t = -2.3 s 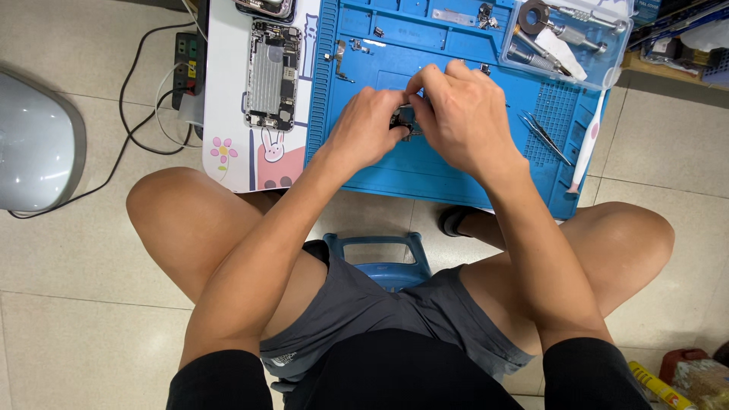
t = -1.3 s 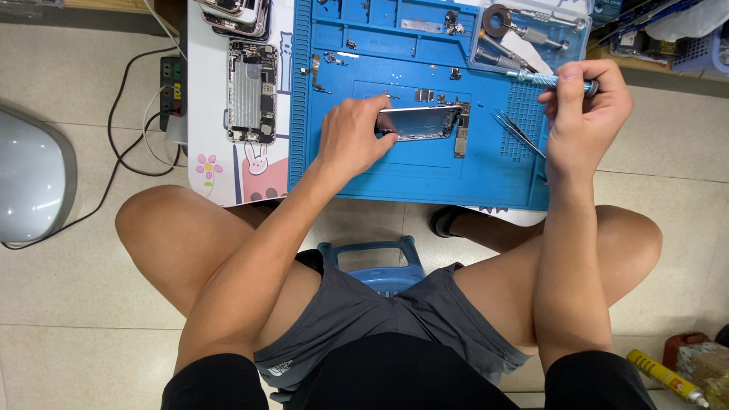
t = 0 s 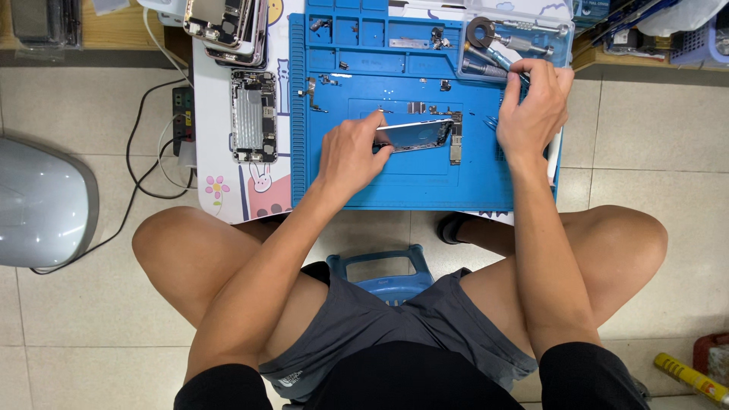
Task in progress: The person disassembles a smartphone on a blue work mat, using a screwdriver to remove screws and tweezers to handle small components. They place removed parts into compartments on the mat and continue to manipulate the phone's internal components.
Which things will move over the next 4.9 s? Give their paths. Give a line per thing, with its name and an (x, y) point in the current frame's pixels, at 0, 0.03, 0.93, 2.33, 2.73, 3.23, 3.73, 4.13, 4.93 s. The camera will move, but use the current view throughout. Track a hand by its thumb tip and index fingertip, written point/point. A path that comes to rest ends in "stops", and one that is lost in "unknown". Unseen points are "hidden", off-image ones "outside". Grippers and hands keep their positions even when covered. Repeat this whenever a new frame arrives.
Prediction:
silver phone back housing: (412, 136) (413, 134) (420, 124) (404, 110) (403, 111) (399, 142) (400, 164) (393, 169) (394, 159)
left hand: (390, 146)/(381, 136) (390, 146)/(382, 136) (403, 149)/(389, 144) (414, 136)/(422, 130) (412, 141)/(421, 127) (394, 120)/(382, 104) (384, 154)/(382, 130) (367, 159)/(365, 142) (373, 145)/(376, 138)
right hand: (519, 74)/(515, 72) (519, 75)/(514, 72) (501, 99)/(498, 95) (424, 149)/(423, 138) (424, 147)/(427, 130) (436, 143)/(430, 137) (432, 158)/(424, 150) (420, 153)/(420, 150) (422, 137)/(422, 141)

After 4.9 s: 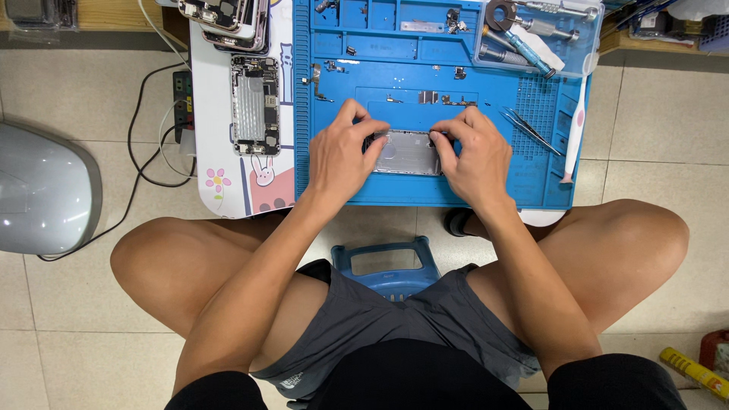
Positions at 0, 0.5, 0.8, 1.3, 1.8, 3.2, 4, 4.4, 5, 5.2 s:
metal tweezers: (532, 132) (532, 132) (537, 123) (585, 135) (572, 99) (549, 110) (548, 113) (471, 131) (433, 130) (433, 129)
left hand: (382, 139)/(386, 131) (400, 133)/(402, 132) (403, 128)/(406, 127) (406, 122)/(411, 125) (399, 119)/(404, 119) (399, 137)/(402, 138) (397, 139)/(400, 138) (397, 149)/(398, 140) (402, 158)/(403, 141) (403, 158)/(403, 141)
right hand: (435, 130)/(434, 134) (504, 116)/(504, 115) (525, 137)/(533, 126) (578, 124)/(565, 109) (540, 114)/(537, 114) (515, 106)/(517, 103) (517, 104)/(514, 105) (447, 125)/(449, 121) (426, 128)/(427, 129) (426, 128)/(427, 129)

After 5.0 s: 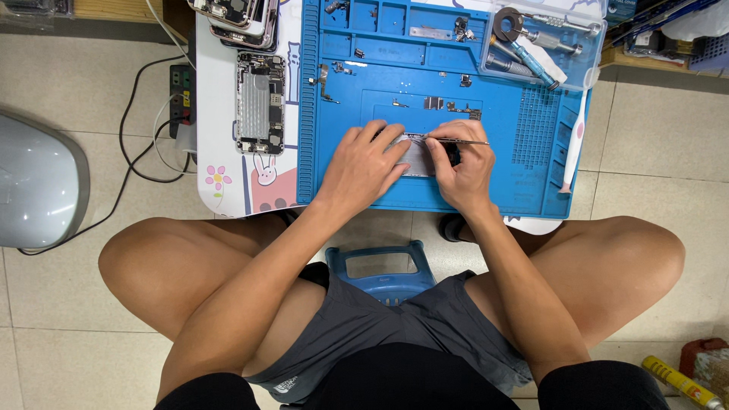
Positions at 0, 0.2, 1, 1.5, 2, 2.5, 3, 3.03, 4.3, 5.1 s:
metal tweezers: (451, 140) (451, 139) (449, 139) (448, 139) (454, 139) (451, 140) (452, 141) (452, 141) (523, 140) (524, 145)
left hand: (404, 164)/(406, 147) (405, 164)/(405, 147) (403, 162)/(406, 146) (403, 162)/(406, 146) (403, 162)/(407, 146) (404, 164)/(407, 146) (403, 162)/(406, 146) (403, 163)/(406, 146) (409, 145)/(406, 137) (409, 131)/(409, 122)
right hand: (430, 136)/(430, 136) (429, 135)/(430, 136) (428, 136)/(429, 136) (428, 135)/(429, 135) (433, 134)/(433, 135) (430, 136)/(430, 137) (432, 136)/(431, 137) (431, 135)/(431, 137) (513, 155)/(511, 135) (548, 86)/(559, 74)

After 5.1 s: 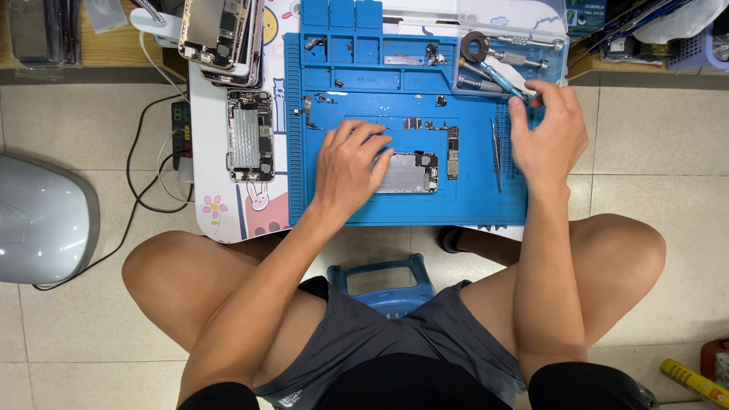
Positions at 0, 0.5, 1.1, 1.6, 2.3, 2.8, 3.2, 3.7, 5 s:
blue precision screwdriver: (500, 80) (507, 82) (516, 122) (483, 127) (465, 127) (422, 167) (418, 165) (456, 151) (491, 153)
left hand: (390, 151)/(389, 142) (389, 144)/(388, 136) (395, 150)/(396, 142) (396, 151)/(396, 143) (397, 149)/(399, 144) (415, 152)/(421, 146) (405, 153)/(408, 145) (410, 158)/(410, 148) (405, 152)/(414, 150)
right hand: (517, 100)/(525, 88) (521, 92)/(529, 89) (507, 112)/(515, 116) (478, 130)/(476, 126) (470, 131)/(474, 126) (416, 158)/(414, 156) (409, 156)/(411, 152) (412, 151)/(440, 123) (458, 154)/(461, 141)

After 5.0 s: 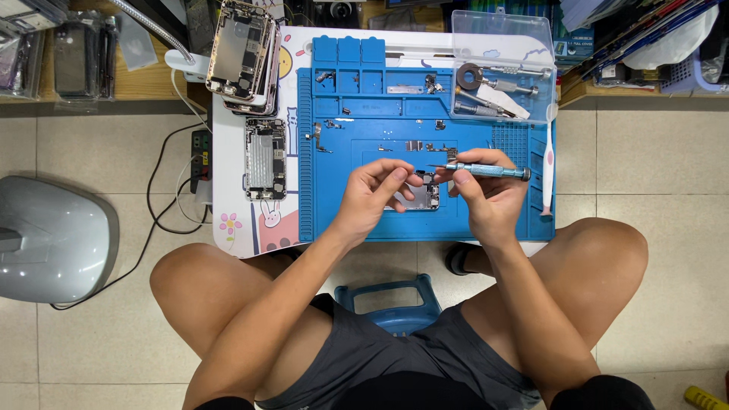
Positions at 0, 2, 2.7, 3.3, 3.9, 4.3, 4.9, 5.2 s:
blue precision screwdriver: (484, 170) (465, 201) (466, 195) (475, 183) (435, 160) (421, 163) (416, 164) (416, 165)
left hand: (405, 171)/(414, 169) (408, 183)/(417, 176) (411, 186)/(418, 177) (415, 187)/(416, 168) (387, 183)/(389, 173) stops
right hand: (453, 171)/(457, 160) (429, 189)/(437, 189) (431, 187)/(438, 185) (443, 177)/(449, 172) (423, 152)/(420, 159) (404, 162)/(408, 168) stops

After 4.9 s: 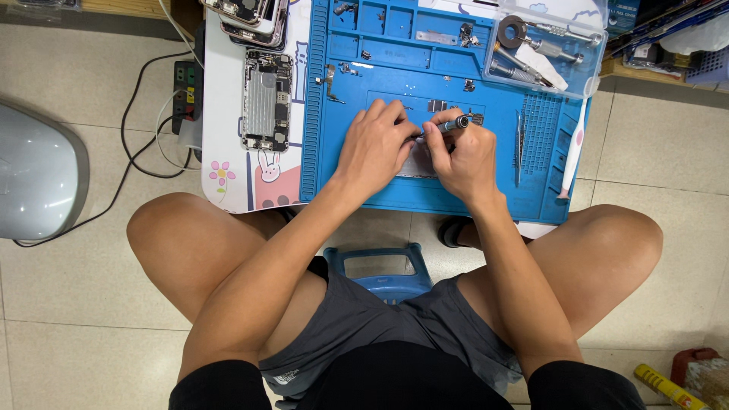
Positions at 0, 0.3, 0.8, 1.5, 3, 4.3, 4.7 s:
left hand: (409, 142)/(413, 136) (409, 141)/(412, 135) (402, 152)/(407, 141) (410, 168)/(411, 151) (406, 163)/(415, 140) (407, 163)/(413, 140) (412, 167)/(415, 140)
right hand: (427, 123)/(431, 129) (427, 124)/(431, 130) (419, 126)/(425, 130) (417, 123)/(420, 110) (427, 113)/(427, 112) (432, 121)/(425, 111) (428, 116)/(433, 115)

